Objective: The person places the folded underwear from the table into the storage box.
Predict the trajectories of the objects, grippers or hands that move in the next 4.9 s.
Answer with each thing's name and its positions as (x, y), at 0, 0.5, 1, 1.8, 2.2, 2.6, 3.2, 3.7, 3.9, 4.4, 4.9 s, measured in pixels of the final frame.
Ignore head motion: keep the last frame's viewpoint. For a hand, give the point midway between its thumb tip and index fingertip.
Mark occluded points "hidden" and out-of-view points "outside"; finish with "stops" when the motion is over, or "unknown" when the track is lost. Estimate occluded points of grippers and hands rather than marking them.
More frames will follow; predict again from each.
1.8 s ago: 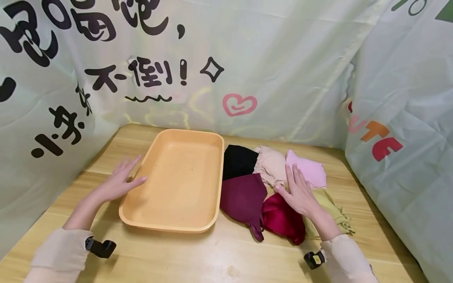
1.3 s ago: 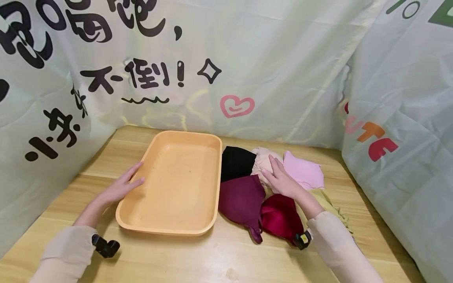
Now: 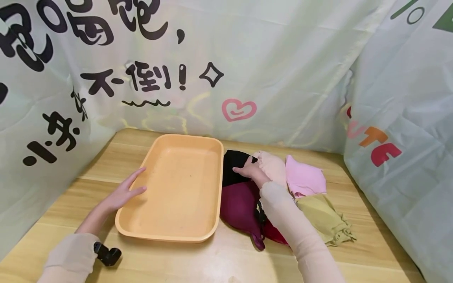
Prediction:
black folded bra: (237, 166) (236, 166) (237, 164) (212, 156) (197, 167) (189, 167) stops
right hand: (245, 161) (250, 164) (251, 154) (221, 147) (206, 160) (208, 158) (218, 162) (231, 160) (236, 165) (244, 179) (249, 189)

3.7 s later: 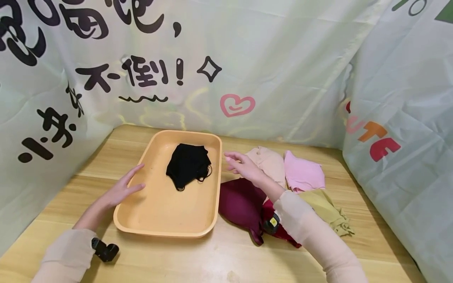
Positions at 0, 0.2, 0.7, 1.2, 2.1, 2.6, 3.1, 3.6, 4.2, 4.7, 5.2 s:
plum purple folded bra: (241, 203) (241, 203) (241, 203) (241, 203) (244, 204) (246, 195) (249, 180) (239, 164) (203, 171) (189, 194) (186, 198)
right hand: (229, 157) (234, 161) (243, 176) (248, 185) (254, 187) (258, 175) (263, 160) (257, 145) (220, 153) (199, 178) (197, 185)

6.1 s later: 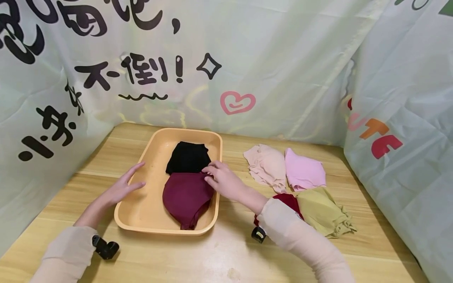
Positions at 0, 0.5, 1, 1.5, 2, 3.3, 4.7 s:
pale peach folded bra: (267, 165) (267, 165) (267, 165) (263, 166) (263, 166) (250, 168) (217, 141)
right hand: (207, 175) (237, 160) (263, 153) (276, 154) (270, 160) (260, 154) (229, 126)

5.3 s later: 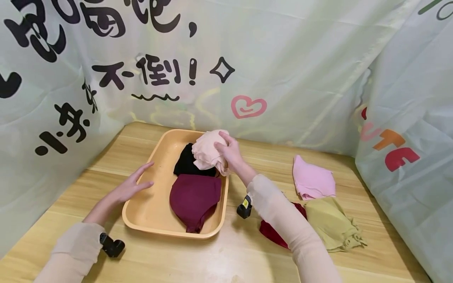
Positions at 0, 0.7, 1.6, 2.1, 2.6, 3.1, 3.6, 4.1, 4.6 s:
pale peach folded bra: (210, 150) (204, 158) stops
right hand: (220, 138) (214, 153) (222, 158) (231, 162) (254, 160) (271, 159) (287, 158) (301, 159) (323, 162)

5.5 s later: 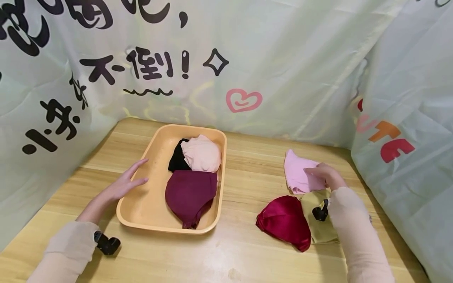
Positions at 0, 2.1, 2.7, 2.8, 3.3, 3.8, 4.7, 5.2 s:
light pink folded bra: (303, 172) (283, 164) (281, 157) (279, 155) (268, 151) (255, 146) (238, 140) (226, 137)
right hand: (316, 172) (296, 150) (298, 144) (297, 143) (288, 138) (277, 135) (260, 129) (248, 130)

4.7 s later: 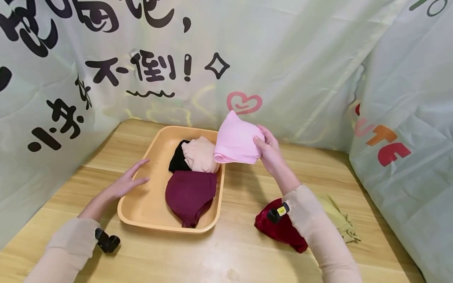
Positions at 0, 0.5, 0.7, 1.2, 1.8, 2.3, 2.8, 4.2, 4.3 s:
light pink folded bra: (238, 141) (226, 138) (222, 139) (211, 143) (204, 151) stops
right hand: (260, 131) (247, 132) (243, 134) (229, 140) (215, 148) (214, 154) (218, 151) (273, 170) (275, 172)

